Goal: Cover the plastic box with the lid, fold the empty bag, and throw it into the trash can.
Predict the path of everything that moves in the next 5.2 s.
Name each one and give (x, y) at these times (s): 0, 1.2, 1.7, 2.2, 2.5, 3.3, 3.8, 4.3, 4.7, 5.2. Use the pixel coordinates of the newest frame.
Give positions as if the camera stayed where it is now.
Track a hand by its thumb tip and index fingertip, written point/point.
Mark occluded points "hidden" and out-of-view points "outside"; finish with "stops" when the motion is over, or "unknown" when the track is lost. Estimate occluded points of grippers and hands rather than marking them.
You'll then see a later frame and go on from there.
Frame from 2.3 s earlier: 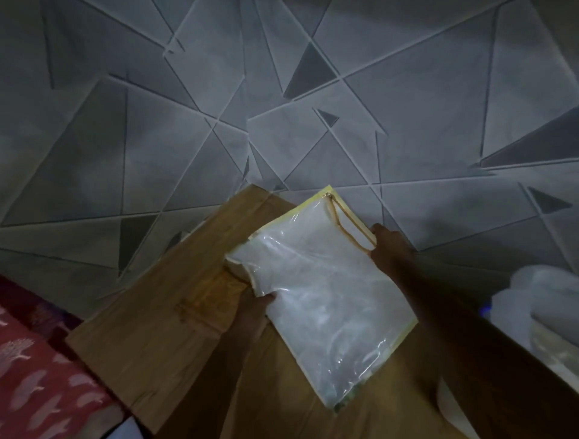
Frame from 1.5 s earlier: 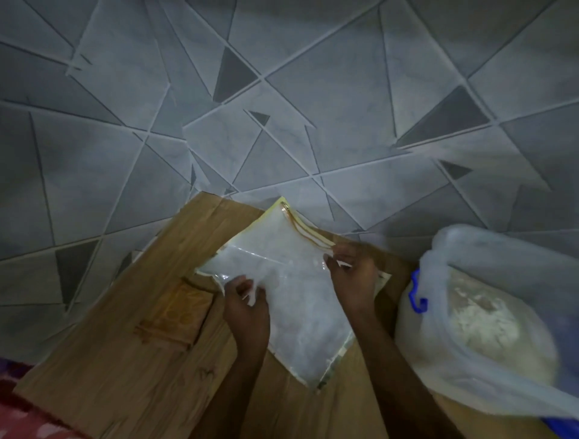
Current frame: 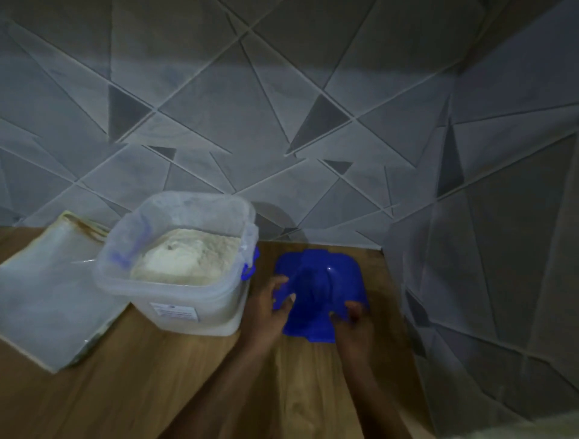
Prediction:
blue plastic lid: (319, 293) (332, 306) (345, 289) (347, 250) (282, 230) (183, 236) (186, 239) (184, 240) (186, 239) (195, 238)
translucent plastic box of white powder: (181, 267) (181, 267) (181, 267) (181, 267) (181, 267) (181, 267) (181, 267) (181, 267) (182, 307) (192, 304)
left hand: (293, 298)/(288, 281) (315, 291)/(287, 268) (326, 287)/(295, 267) (321, 264)/(288, 235) (246, 248)/(212, 227) (130, 242)/(111, 233) (130, 242)/(111, 236) (120, 240)/(106, 240) (130, 228)/(129, 226) (139, 235)/(130, 231)

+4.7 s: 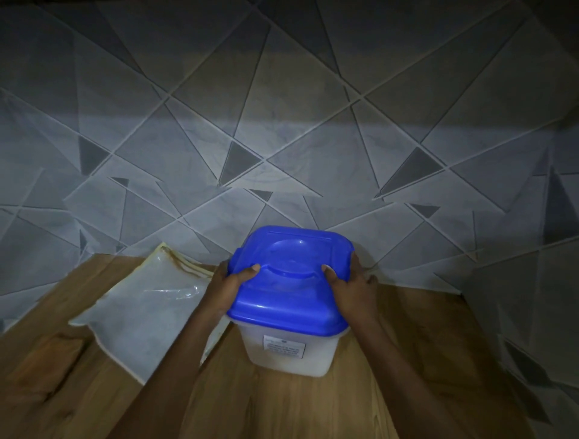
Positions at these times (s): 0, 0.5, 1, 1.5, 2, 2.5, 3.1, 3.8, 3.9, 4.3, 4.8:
blue plastic lid: (291, 276) (297, 275) (301, 271) (302, 270) (299, 272) (299, 272) (303, 272) (313, 256) (314, 252) (318, 247) (320, 247)
translucent plastic box of white powder: (289, 342) (297, 342) (298, 339) (300, 336) (300, 336) (299, 337) (299, 337) (310, 319) (310, 314) (314, 307) (320, 301)
left hand: (261, 265)/(248, 261) (263, 271)/(248, 266) (267, 267)/(255, 261) (270, 271)/(266, 267) (273, 271)/(264, 269) (265, 264)/(253, 265) (266, 258)/(255, 255) (278, 255)/(256, 242) (280, 250)/(260, 238) (282, 245)/(263, 234) (242, 288)/(237, 278)
right hand: (323, 263)/(355, 253) (327, 259)/(345, 263) (331, 259)/(346, 268) (334, 255)/(360, 264) (341, 257)/(353, 264) (338, 255)/(354, 267) (338, 256)/(356, 264) (348, 254)/(369, 246) (350, 251)/(369, 243) (351, 246)/(373, 238) (292, 311)/(310, 301)

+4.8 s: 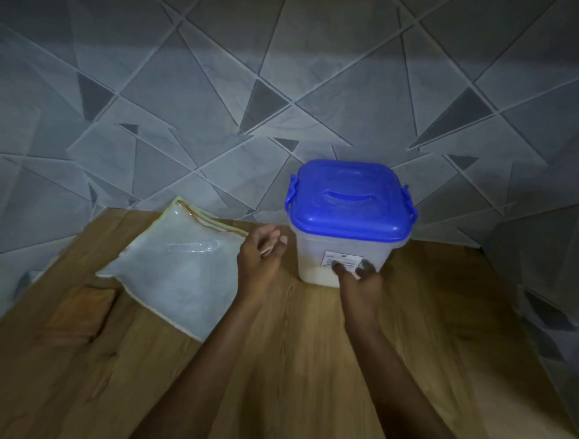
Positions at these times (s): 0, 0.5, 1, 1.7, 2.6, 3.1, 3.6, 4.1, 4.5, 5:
empty plastic zip bag with yellow printed side: (181, 267) (181, 267) (181, 267) (190, 268) (206, 289) (208, 283) (214, 300) (199, 302) (199, 290) (191, 277)
left hand: (285, 239)/(278, 229) (207, 262)/(206, 255) (151, 263)/(148, 258) (130, 245)/(128, 244) (183, 275)/(185, 249) (227, 309)/(217, 274) (200, 282)/(197, 278) (178, 292)/(184, 278) (160, 299)/(173, 284) (146, 300)/(158, 300)
right hand: (336, 261)/(353, 252) (256, 271)/(256, 265) (228, 275)/(232, 272) (228, 297)/(240, 283) (224, 298)/(232, 283) (236, 277)/(231, 290) (236, 292)/(244, 289) (223, 291)/(228, 279) (218, 297)/(221, 281) (211, 291)/(203, 288)

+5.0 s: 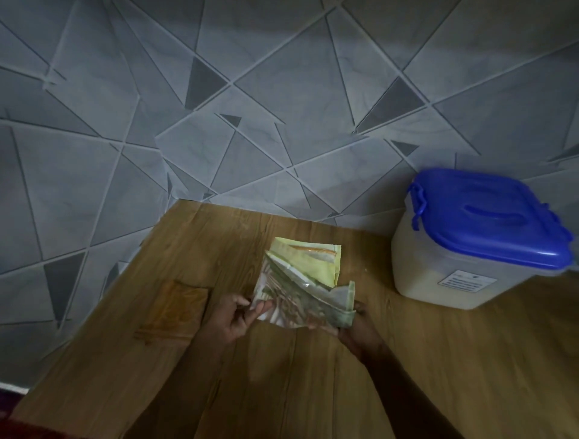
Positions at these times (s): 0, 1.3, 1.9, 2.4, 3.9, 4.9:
empty plastic zip bag with yellow printed side: (303, 288) (300, 295) (258, 409) outside outside outside
left hand: (253, 309)/(262, 309) (282, 324)/(264, 293) outside/(222, 438) outside outside outside
right hand: (330, 306)/(320, 301) (324, 327)/(327, 294) (289, 393)/(274, 363) outside outside outside

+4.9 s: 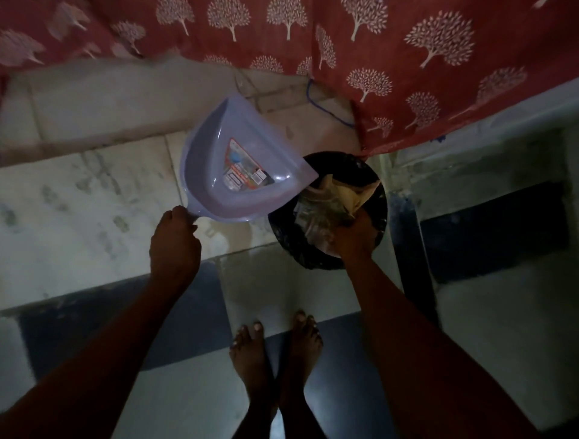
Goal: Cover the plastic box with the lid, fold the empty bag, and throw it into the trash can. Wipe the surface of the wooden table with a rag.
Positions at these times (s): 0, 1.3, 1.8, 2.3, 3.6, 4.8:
empty plastic zip bag with yellow printed side: (330, 210) (374, 237) stops
lavender plastic dustpan: (240, 165) (548, 157) hidden hidden hidden hidden
left hand: (181, 238)/(188, 226) (237, 359)/(261, 360) unknown
right hand: (335, 221)/(348, 210) outside unknown

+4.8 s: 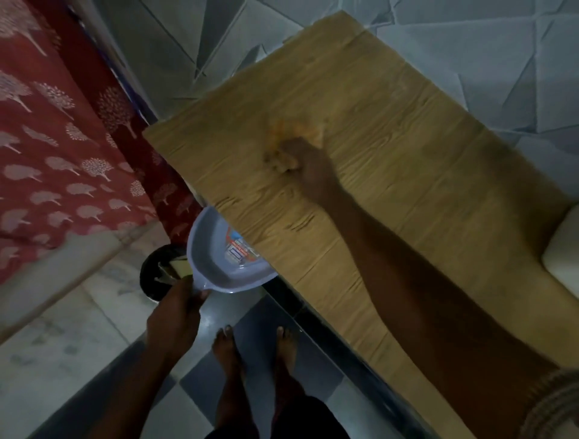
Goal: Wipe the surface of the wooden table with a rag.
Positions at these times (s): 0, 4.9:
lavender plastic dustpan: (228, 253) (324, 338)
left hand: (203, 290)/(201, 279) (312, 365)/(306, 354)

